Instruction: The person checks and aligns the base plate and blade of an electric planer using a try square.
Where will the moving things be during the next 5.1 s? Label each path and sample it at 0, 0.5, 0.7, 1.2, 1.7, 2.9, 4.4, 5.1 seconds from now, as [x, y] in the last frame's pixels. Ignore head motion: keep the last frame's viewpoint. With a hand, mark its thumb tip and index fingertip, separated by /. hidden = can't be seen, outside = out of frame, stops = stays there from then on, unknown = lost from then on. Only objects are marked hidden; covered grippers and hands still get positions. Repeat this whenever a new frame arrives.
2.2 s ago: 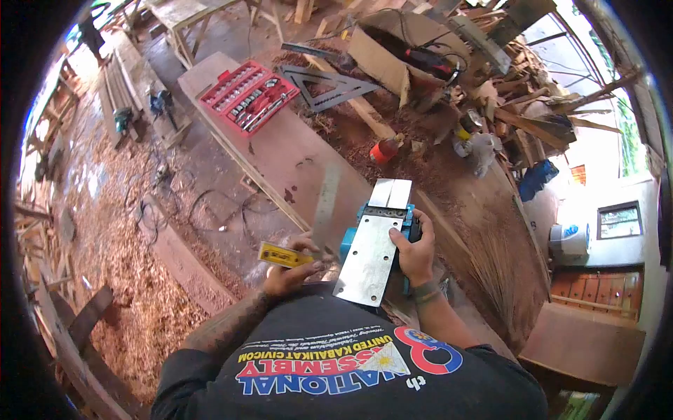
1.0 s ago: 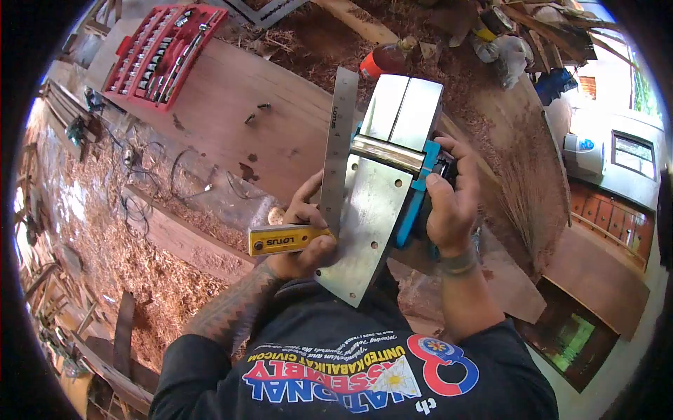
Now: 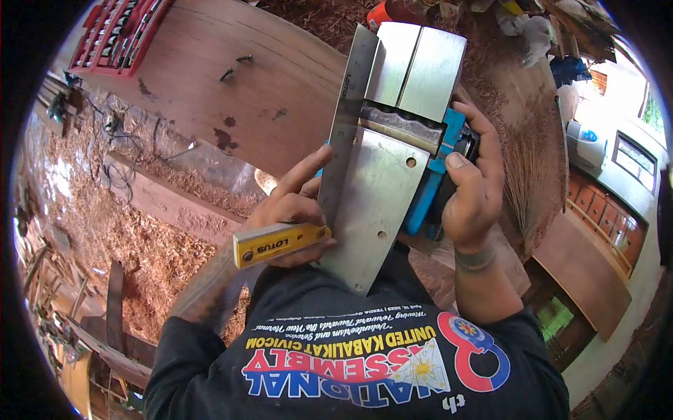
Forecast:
left hand: [336, 244]/[323, 218] [327, 252]/[321, 230] [326, 252]/[319, 231] [329, 247]/[318, 227] [323, 257]/[312, 236] [315, 255]/[308, 237] stops
right hand: [459, 160]/[457, 107] [460, 162]/[456, 107] [459, 162]/[457, 106] [459, 154]/[456, 107] [460, 158]/[457, 107] [458, 158]/[454, 108] [463, 149]/[450, 109] [464, 147]/[453, 109]

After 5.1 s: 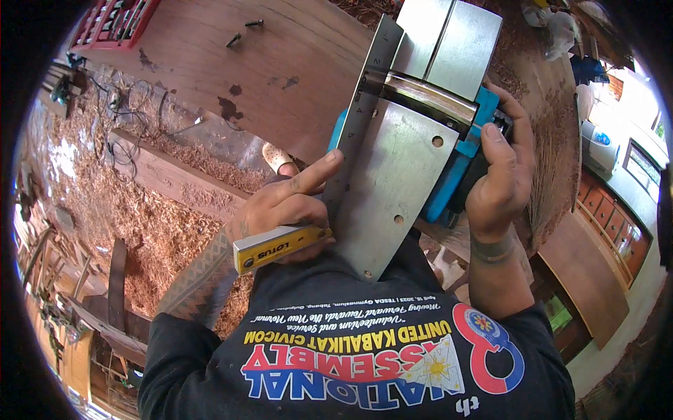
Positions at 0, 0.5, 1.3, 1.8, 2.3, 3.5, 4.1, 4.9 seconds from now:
teal electric planer with silver base plate: [415, 138] [415, 138] [415, 139] [415, 139] [415, 138] [415, 139] [405, 146] [401, 197]
try square with yellow handle: [348, 162] [348, 162] [348, 162] [348, 163] [349, 162] [351, 164] [292, 168] [476, 265]
left hand: [327, 235]/[319, 213] [325, 233]/[318, 213] [324, 235]/[318, 215] [321, 238]/[323, 213] [320, 237]/[321, 215] [322, 235]/[322, 216] [309, 238]/[304, 231] [336, 262]/[321, 197]
right hand: [498, 131]/[485, 89] [493, 137]/[484, 88] [490, 142]/[485, 88] [491, 138]/[482, 89] [495, 134]/[481, 90] [493, 129]/[489, 89] [496, 117]/[491, 89] [490, 185]/[548, 177]

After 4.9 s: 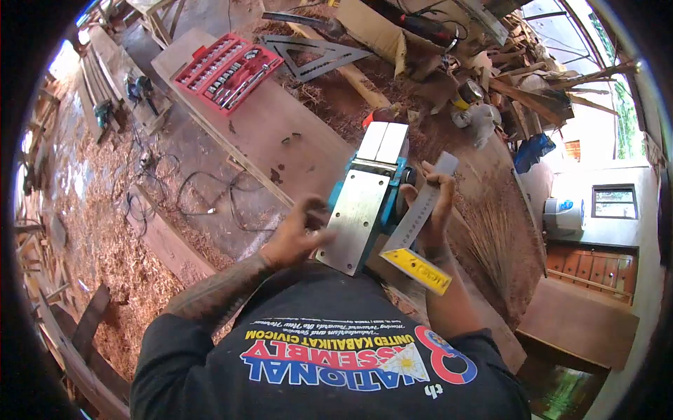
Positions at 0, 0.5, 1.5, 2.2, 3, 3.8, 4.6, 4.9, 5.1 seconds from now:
teal electric planer with silver base plate: [365, 197] [372, 198] [384, 213] [371, 229] [373, 232] [377, 235] [374, 230] stops
try square with yellow handle: [410, 231] [451, 221] [477, 208] [454, 227] [481, 281] [488, 256] stops
small dark socket wrench: hidden hidden hidden [513, 258] [513, 258] [515, 245] [428, 197] [423, 194] [426, 192]
left hand: [336, 233]/[329, 209] [370, 229]/[362, 249] [395, 162]/[386, 138] [366, 196]/[359, 165] [357, 197]/[352, 169] [362, 198]/[353, 169] [357, 194]/[350, 168] [359, 195]/[349, 167] [364, 195]/[351, 169]
right hand: [403, 189]/[428, 176] [415, 166]/[419, 164] [404, 188]/[405, 182] [389, 203]/[389, 197] [432, 297]/[433, 286] [458, 249]/[465, 242] [382, 183]/[379, 191] [377, 182]/[377, 185] [378, 180]/[385, 184]

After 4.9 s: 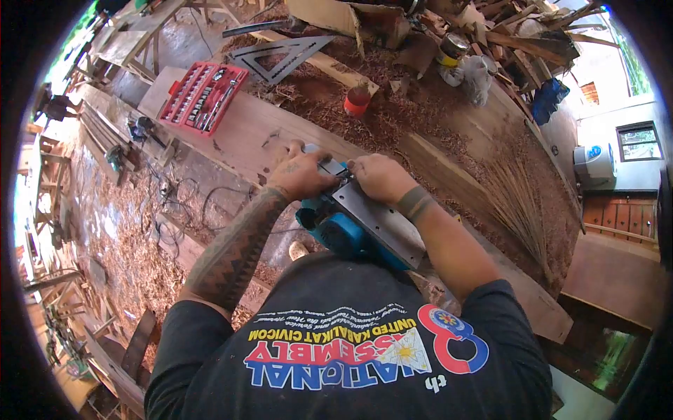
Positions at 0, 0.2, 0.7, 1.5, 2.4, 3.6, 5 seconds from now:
small dark socket wrench: [350, 170] [347, 168] [346, 169] [348, 168] [347, 168] [352, 170] [429, 164]
right hand: [350, 164]/[357, 167] [351, 162]/[363, 164] [350, 162]/[358, 167] [353, 163]/[355, 169] [352, 164]/[357, 170] [351, 169]/[357, 173] [421, 173]/[427, 162]

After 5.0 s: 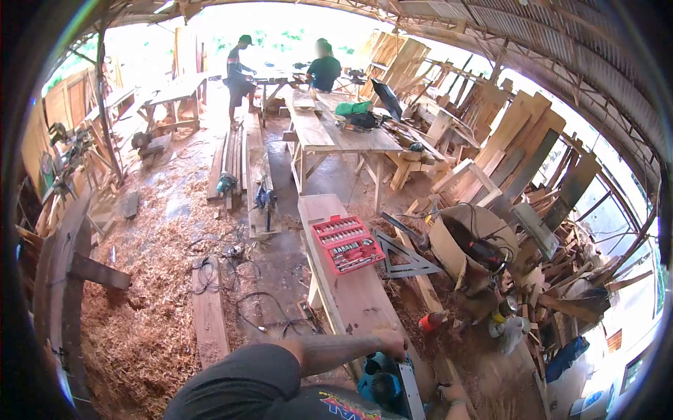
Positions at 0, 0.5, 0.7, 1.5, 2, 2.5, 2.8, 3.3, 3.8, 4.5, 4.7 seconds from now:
left hand: [400, 360]/[403, 349] [401, 358]/[402, 345] [402, 357]/[405, 341] [400, 360]/[400, 344] [397, 356]/[398, 344] [386, 357]/[387, 346] [401, 367]/[389, 340] [398, 370]/[397, 357] [397, 357]/[384, 343] [392, 348]/[387, 345] [392, 347]/[386, 345]
right hand: [439, 387]/[447, 382] [430, 401]/[432, 395] [430, 415]/[429, 414] outside [418, 376]/[417, 363] [405, 372]/[404, 354] [404, 365]/[406, 351] [428, 365]/[421, 362] [426, 350]/[418, 352] stops

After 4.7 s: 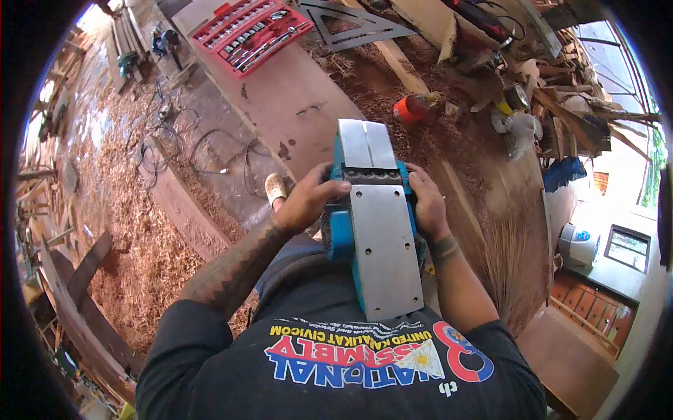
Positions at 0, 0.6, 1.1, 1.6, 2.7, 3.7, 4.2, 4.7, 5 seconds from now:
teal electric planer with silver base plate: [376, 216] [365, 220] [364, 224] [371, 224] [377, 209] [380, 213] [382, 212] [379, 206] [374, 208]
try square with yellow handle: [438, 267] [438, 267] [438, 267] [438, 267] [438, 267] [438, 267] [589, 216] [490, 146] [452, 188]
left hand: [346, 182]/[342, 169] [327, 185]/[330, 166] [371, 171]/[380, 144] [374, 165]/[370, 154] [379, 156]/[373, 149] [374, 154]/[375, 146] [379, 157]/[371, 150] stops
right hand: [413, 175]/[397, 168] [405, 173]/[387, 169] [400, 171]/[384, 167] [431, 186]/[409, 190] [421, 312]/[432, 309] [413, 316]/[421, 302] [537, 201]/[524, 193] [359, 135]/[350, 120] [335, 144]/[322, 128]

